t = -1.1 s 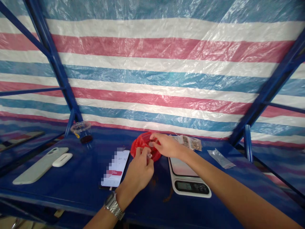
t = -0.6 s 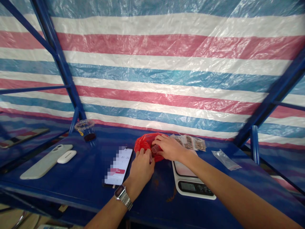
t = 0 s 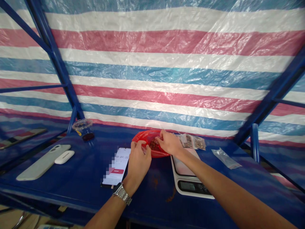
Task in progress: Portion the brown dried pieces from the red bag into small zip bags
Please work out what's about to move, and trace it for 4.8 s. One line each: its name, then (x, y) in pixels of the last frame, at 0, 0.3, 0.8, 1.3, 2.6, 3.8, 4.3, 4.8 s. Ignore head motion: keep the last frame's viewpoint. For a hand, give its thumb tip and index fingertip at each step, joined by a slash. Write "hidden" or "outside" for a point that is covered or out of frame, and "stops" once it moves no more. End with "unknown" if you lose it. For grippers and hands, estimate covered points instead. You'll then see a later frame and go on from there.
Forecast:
red plastic bag: (150, 142) (151, 143) (151, 147) (148, 151) (152, 149) (157, 150) stops
small clear zip bag: (144, 148) (148, 151) (145, 158) (133, 160) (142, 152) (142, 147) (139, 145) (133, 140)
small clear plastic scoop cup: hidden hidden hidden hidden hidden (157, 149) (159, 147) (157, 141)
left hand: (146, 146)/(146, 144) (145, 154)/(150, 144) (142, 158)/(148, 150) (135, 160)/(140, 154) (143, 151)/(137, 137) (149, 144)/(142, 137) (147, 143)/(139, 135) (140, 140)/(130, 129)
right hand: (157, 138)/(161, 137) (156, 141)/(155, 137) (158, 153)/(156, 143) (164, 154)/(160, 152) (164, 146)/(158, 143) (162, 151)/(157, 149) (158, 152)/(152, 151) (158, 144)/(152, 141)

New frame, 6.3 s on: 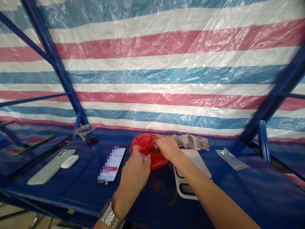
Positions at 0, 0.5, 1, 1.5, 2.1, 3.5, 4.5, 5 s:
red plastic bag: (148, 149) (151, 148) (155, 149) (155, 149) (153, 150) (151, 157) stops
small clear zip bag: (144, 158) (148, 155) (146, 152) (146, 152) (143, 150) (141, 152) (138, 154) (145, 160)
small clear plastic scoop cup: (155, 144) (159, 147) (160, 147) (159, 148) hidden (145, 149) (153, 148) (158, 156)
left hand: (148, 154)/(142, 150) (151, 161)/(149, 145) (152, 159)/(152, 146) (152, 159)/(153, 145) (149, 157)/(149, 143) (147, 152)/(140, 138) (142, 154)/(139, 155) (143, 167)/(143, 159)
right hand: (160, 144)/(156, 145) (165, 149)/(158, 146) (165, 150)/(159, 147) (164, 154)/(157, 150) (164, 156)/(158, 158) (149, 152)/(139, 154) (160, 153)/(151, 152) (164, 159)/(159, 159)

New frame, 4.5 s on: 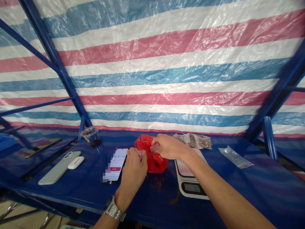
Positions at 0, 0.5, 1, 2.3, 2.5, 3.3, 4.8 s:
red plastic bag: (152, 155) (152, 155) (154, 148) (157, 146) (156, 146) (159, 147) (155, 143)
small clear zip bag: (140, 154) (147, 160) (140, 153) (143, 152) (143, 152) (148, 152) (142, 148)
small clear plastic scoop cup: (155, 148) (160, 156) (157, 151) (159, 149) (162, 145) hidden (160, 147)
left hand: (144, 154)/(141, 155) (146, 167)/(145, 159) (144, 153)/(138, 151) (149, 160)/(143, 150) (148, 160)/(142, 150) (152, 159)/(149, 150) (145, 153)/(142, 145)
right hand: (161, 153)/(153, 151) (166, 159)/(161, 159) (157, 153)/(159, 145) (162, 155)/(157, 151) (164, 150)/(159, 146) (165, 149)/(161, 146) (161, 150)/(157, 146)

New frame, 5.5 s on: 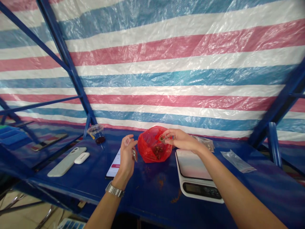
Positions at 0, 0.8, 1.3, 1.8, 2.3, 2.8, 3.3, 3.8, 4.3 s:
small clear zip bag: (134, 153) (153, 149) (147, 156) (148, 153) (151, 158) (142, 152) (145, 152) (144, 151) (141, 149)
small clear plastic scoop cup: (165, 138) (156, 143) (160, 145) (160, 146) (159, 150) (156, 147) (152, 144) (152, 137) (159, 146)
left hand: (138, 140)/(134, 136) (160, 146)/(156, 146) (147, 139)/(148, 141) (152, 150)/(151, 156) (154, 158)/(153, 161) (146, 150)/(146, 152) (152, 150)/(148, 153) (152, 147)/(147, 150) (148, 147)/(148, 151)
right hand: (164, 142)/(161, 139) (163, 143)/(151, 146) (161, 146)/(157, 141) (164, 148)/(159, 146) (164, 153)/(157, 153) (159, 149)/(156, 145) (155, 147)/(150, 144) (154, 141)/(149, 137) (163, 147)/(157, 143)

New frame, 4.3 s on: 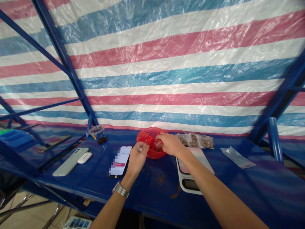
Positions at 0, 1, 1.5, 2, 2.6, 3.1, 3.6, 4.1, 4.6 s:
small clear zip bag: (140, 148) (144, 148) (144, 150) (143, 150) (142, 150) (144, 152) (141, 150) (146, 151) (146, 150)
small clear plastic scoop cup: (158, 144) hidden hidden (156, 148) (156, 148) (158, 148) (157, 149) (156, 140) (149, 144)
left hand: (148, 145)/(148, 149) (147, 154)/(146, 150) (148, 153)/(147, 151) (147, 153)/(146, 151) (146, 152)/(145, 151) (146, 155)/(147, 153) (144, 151)/(144, 150) (149, 150)/(149, 150) (152, 148)/(150, 148)
right hand: (163, 145)/(156, 141) (164, 151)/(160, 146) (163, 150)/(157, 146) (161, 152)/(155, 148) (161, 151)/(157, 145) (164, 150)/(157, 145) (162, 155)/(154, 152) (159, 144)/(154, 140) (154, 146)/(145, 146)

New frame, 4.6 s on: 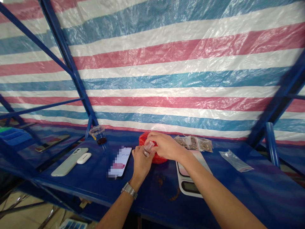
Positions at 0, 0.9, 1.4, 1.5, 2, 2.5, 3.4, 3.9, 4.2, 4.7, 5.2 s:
small clear zip bag: (146, 152) (158, 154) (194, 163) (193, 163) (193, 163) (193, 163) (193, 163) (193, 163) (194, 169) (192, 162) (193, 162)
small clear plastic scoop cup: (149, 146) (154, 148) (156, 149) stops
left hand: (152, 150)/(150, 149) (165, 154)/(159, 144) (176, 168)/(176, 160) (175, 168)/(176, 162) (174, 170)/(175, 167) (175, 169)/(176, 164) (178, 168)/(180, 164) (175, 162)/(178, 158) (180, 155)/(183, 156) (184, 152)/(185, 152) (186, 154)/(190, 154)
right hand: (154, 147)/(146, 148) (162, 151)/(161, 149) (196, 152)/(193, 152) (200, 151)/(197, 148) (217, 161)/(211, 159) (214, 160)/(209, 158) (210, 162)/(206, 159) (205, 156)/(204, 159) (199, 154)/(200, 159) (196, 150)/(197, 156) (196, 153)/(192, 152)

